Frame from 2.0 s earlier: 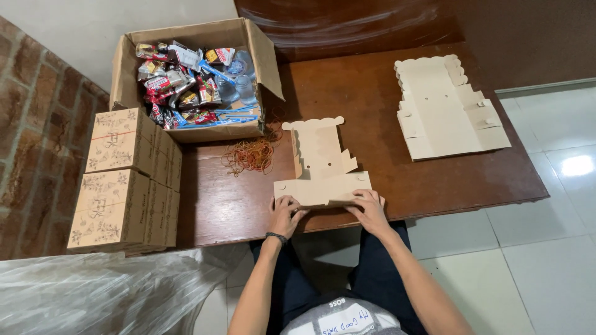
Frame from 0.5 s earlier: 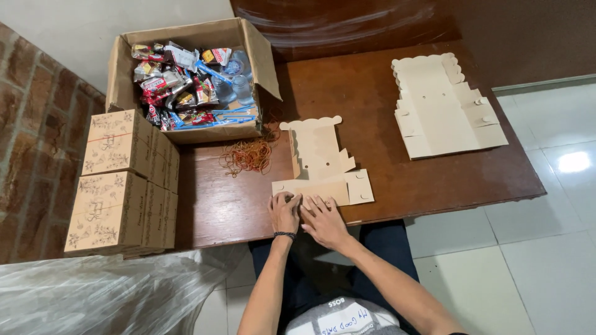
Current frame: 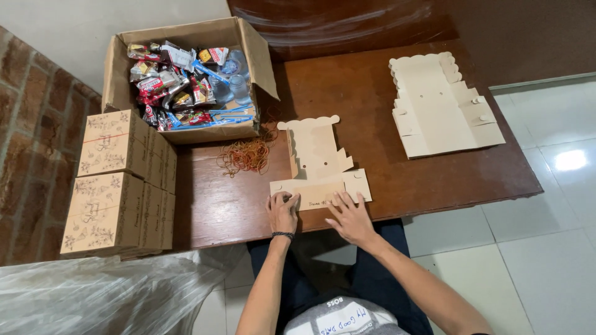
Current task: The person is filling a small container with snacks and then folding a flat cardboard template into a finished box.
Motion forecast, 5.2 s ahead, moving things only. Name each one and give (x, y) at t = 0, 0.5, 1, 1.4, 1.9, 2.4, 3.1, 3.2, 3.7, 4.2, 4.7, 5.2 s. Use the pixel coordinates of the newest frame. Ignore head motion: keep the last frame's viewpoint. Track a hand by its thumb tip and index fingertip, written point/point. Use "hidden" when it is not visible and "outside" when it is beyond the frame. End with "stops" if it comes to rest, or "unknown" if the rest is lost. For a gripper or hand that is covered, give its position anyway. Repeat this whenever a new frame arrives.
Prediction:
left hand: (294, 203)/(298, 197) (295, 202)/(298, 198) (295, 198)/(289, 189) (288, 196)/(300, 212) (309, 209)/(303, 197) (311, 209)/(307, 195) stops
right hand: (324, 221)/(326, 204) (346, 215)/(348, 200) (342, 208)/(352, 190) (353, 186)/(341, 196) (343, 210)/(346, 201) (318, 188)/(316, 176) (279, 188)/(279, 174) (279, 188)/(279, 173) (315, 161)/(331, 146) (281, 166)/(277, 158) (327, 147)/(345, 126) (328, 141)/(338, 135)

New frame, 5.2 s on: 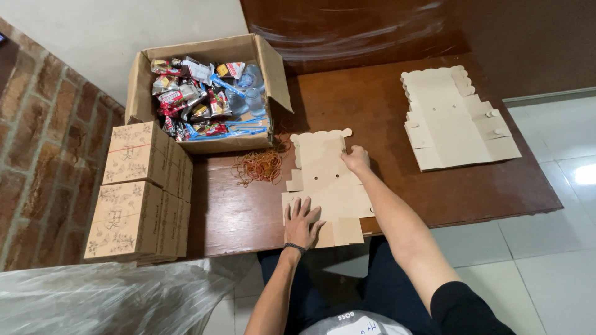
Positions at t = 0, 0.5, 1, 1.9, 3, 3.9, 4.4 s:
scalloped cardboard box template: (326, 185) (327, 186) (328, 188) (331, 206) (331, 218) stops
left hand: (325, 220)/(320, 208) (325, 220)/(320, 208) (325, 220)/(311, 196) (316, 222)/(309, 201) (314, 221)/(315, 203) (310, 217)/(310, 200) (308, 216)/(308, 199)
right hand: (340, 154)/(350, 148) (355, 151)/(352, 151) (357, 170)/(354, 168) (352, 195)/(351, 186) (342, 204)/(346, 193) (303, 204)/(303, 192) (307, 203)/(303, 192)

